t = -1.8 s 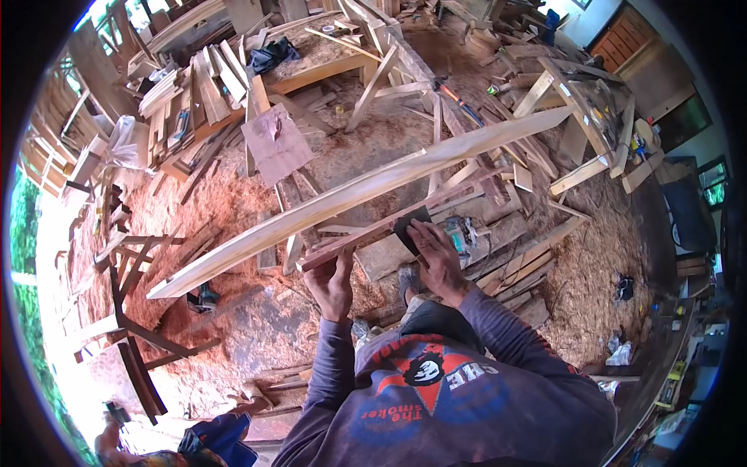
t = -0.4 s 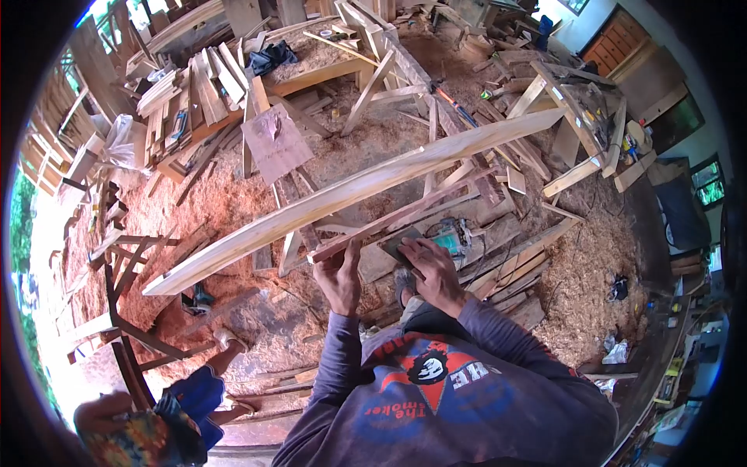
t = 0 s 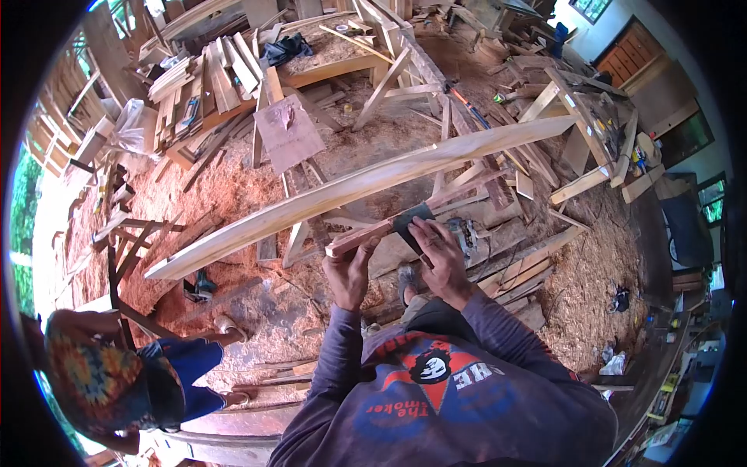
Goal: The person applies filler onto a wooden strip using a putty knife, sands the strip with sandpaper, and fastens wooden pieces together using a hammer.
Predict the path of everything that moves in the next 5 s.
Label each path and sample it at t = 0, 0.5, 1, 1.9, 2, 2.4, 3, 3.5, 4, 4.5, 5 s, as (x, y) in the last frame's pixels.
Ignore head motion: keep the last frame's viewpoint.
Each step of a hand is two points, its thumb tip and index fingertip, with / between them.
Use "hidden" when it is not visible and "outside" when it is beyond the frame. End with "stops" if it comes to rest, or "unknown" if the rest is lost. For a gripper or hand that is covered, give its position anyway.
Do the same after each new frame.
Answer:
dark flat putty knife: (413, 224) (409, 232) (409, 232) (425, 236) (418, 241) (403, 247) (411, 229) (394, 237) (390, 237) (387, 239) (394, 244)
left hand: (372, 241)/(364, 231) (372, 242)/(365, 235) (365, 242)/(367, 236) (388, 251)/(379, 237) (386, 251)/(378, 237) (378, 248)/(377, 240) (371, 244)/(370, 236) (364, 245)/(369, 237) (347, 253)/(357, 243) (317, 257)/(335, 249) (316, 258)/(330, 262)
right hand: (426, 257)/(413, 226) (420, 265)/(407, 236) (425, 263)/(410, 235) (437, 251)/(426, 231) (433, 255)/(422, 233) (425, 268)/(404, 245) (430, 258)/(409, 232) (411, 270)/(390, 249) (412, 269)/(387, 248) (407, 269)/(384, 246) (409, 277)/(388, 255)

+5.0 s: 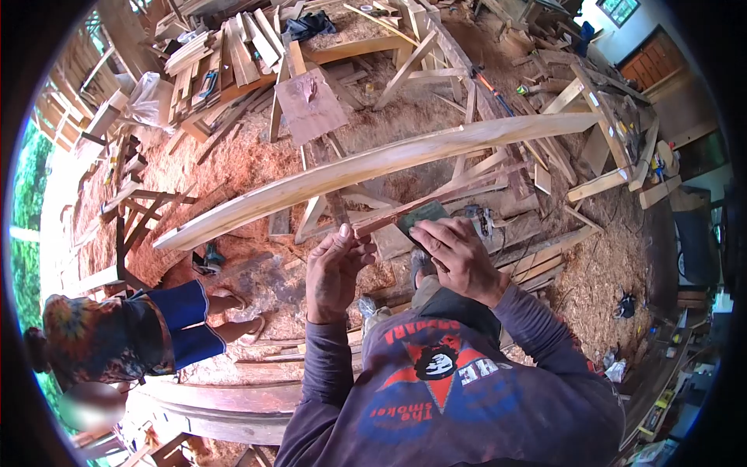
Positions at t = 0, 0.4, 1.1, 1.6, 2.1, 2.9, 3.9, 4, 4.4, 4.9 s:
thin reddish wooden strip: (444, 196) (440, 199) (453, 198) (469, 191) (455, 185) (466, 178) (378, 158) (357, 159) (303, 173) (306, 172)
dark flat putty knife: (423, 219) (420, 238) (423, 229) (458, 231) (562, 188) (545, 164) (574, 125) (568, 130) (528, 112) (527, 104)
left hand: (340, 228)/(354, 233) (341, 231)/(351, 234) (349, 239)/(357, 238) (347, 235)/(354, 238) (331, 226)/(329, 229) (327, 195)/(323, 196) (215, 188)/(218, 185) (201, 189)/(205, 187) (175, 209)/(180, 213) (172, 220)/(178, 219)
right hand: (435, 256)/(417, 230) (432, 270)/(416, 244) (428, 269)/(414, 242) (462, 259)/(460, 239) (578, 183)/(564, 186) (550, 162)/(546, 167) (578, 138)/(578, 141) (575, 136)/(570, 137) (538, 113)/(538, 117) (535, 107)/(530, 111)

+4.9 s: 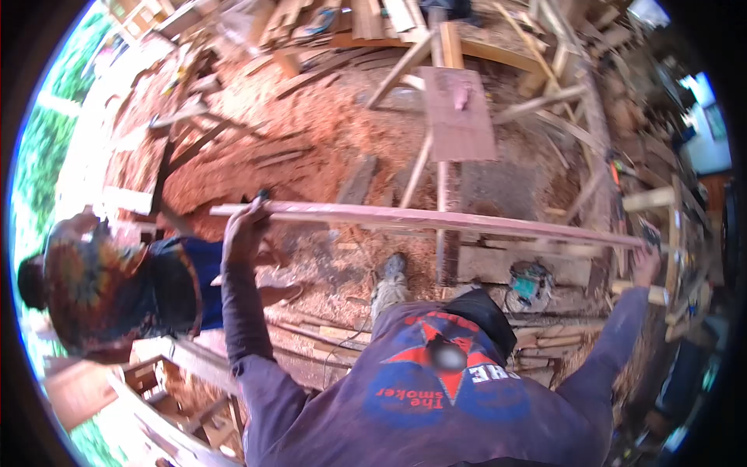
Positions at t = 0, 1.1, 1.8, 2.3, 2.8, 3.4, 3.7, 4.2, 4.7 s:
thin reddish wooden strip: (461, 222) (515, 75) (478, 153) (474, 97) (460, 108) outside hidden (628, 65) (625, 190)
dark flat putty knife: (650, 236) (618, 237) (627, 271) (607, 287) (610, 283) (520, 132) (456, 132) stops
right hand: (655, 245)/(648, 242) (621, 246)/(612, 234) (624, 278)/(618, 265) (610, 295)/(605, 284) (612, 293)/(605, 283) (537, 151)/(529, 153) (457, 137)/(460, 140) (709, 211)/(712, 205) (685, 222)/(687, 202)

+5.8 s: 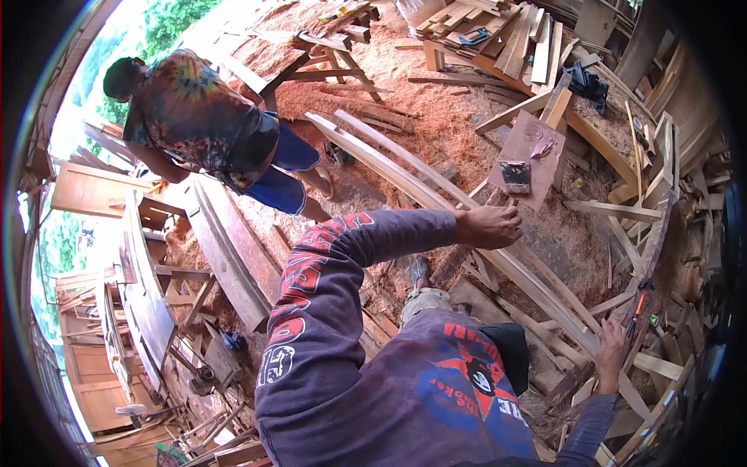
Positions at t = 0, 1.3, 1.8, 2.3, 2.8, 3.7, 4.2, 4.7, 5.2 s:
thin reddish wooden strip: (490, 217) (529, 261) (531, 275) (522, 269) (525, 272) (498, 244) (531, 271) stops
left hand: (508, 240)/(509, 230) (491, 234)/(503, 232) (490, 234)/(499, 235) (490, 246)/(504, 238) (490, 243)/(501, 237) (447, 179)/(444, 169) (432, 184)/(443, 176) (510, 269)/(539, 244) (540, 294)/(556, 286)
right hand: (603, 337)/(606, 321) (598, 320)/(598, 314) (590, 327)/(592, 324) (588, 330)/(589, 328) (583, 335)/(592, 325) (583, 322)/(583, 321) (584, 323)/(586, 320) (620, 306)/(629, 307) (632, 306)/(638, 307)

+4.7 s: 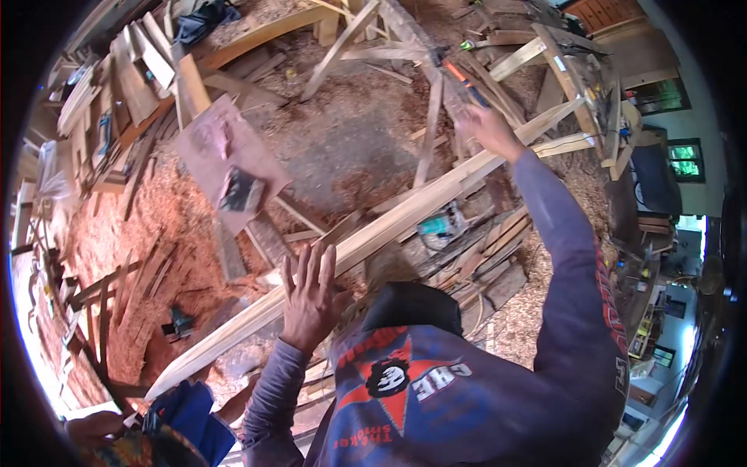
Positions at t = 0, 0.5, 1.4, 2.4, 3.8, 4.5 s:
claw hammer with orange and black handle: (463, 82) (453, 71) (481, 192) (361, 278) (235, 362) (176, 388)
left hand: (344, 293)/(326, 248) (389, 249)/(388, 221) (405, 235)/(406, 212) (282, 319)/(274, 308) (192, 378)/(166, 371) (166, 389)/(157, 386)
right hand: (455, 125)/(461, 108) (451, 80)/(456, 72) (505, 199)/(494, 194) (376, 300)/(375, 292) (233, 386)/(256, 383) (176, 406)/(185, 397)

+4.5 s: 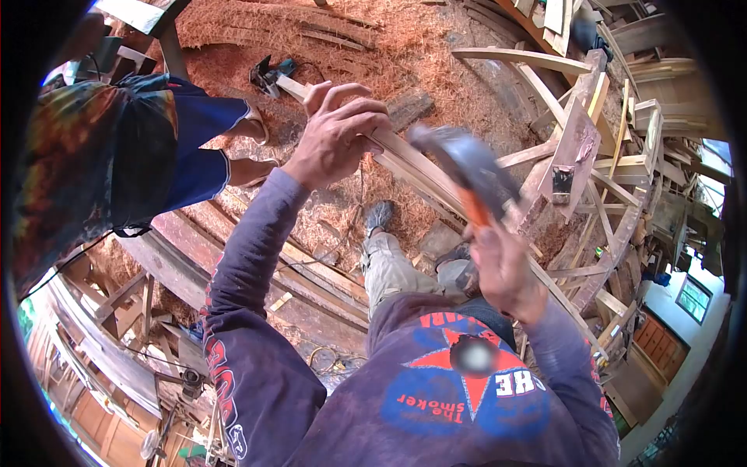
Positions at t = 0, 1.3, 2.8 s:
claw hammer with orange and black handle: (475, 204) (561, 153) (548, 304)
left hand: (377, 141)/(387, 126) (434, 197)/(459, 180) (501, 246)/(521, 241)
right hand: (479, 230)/(470, 228) (563, 165)/(555, 179) (545, 323)/(553, 311)

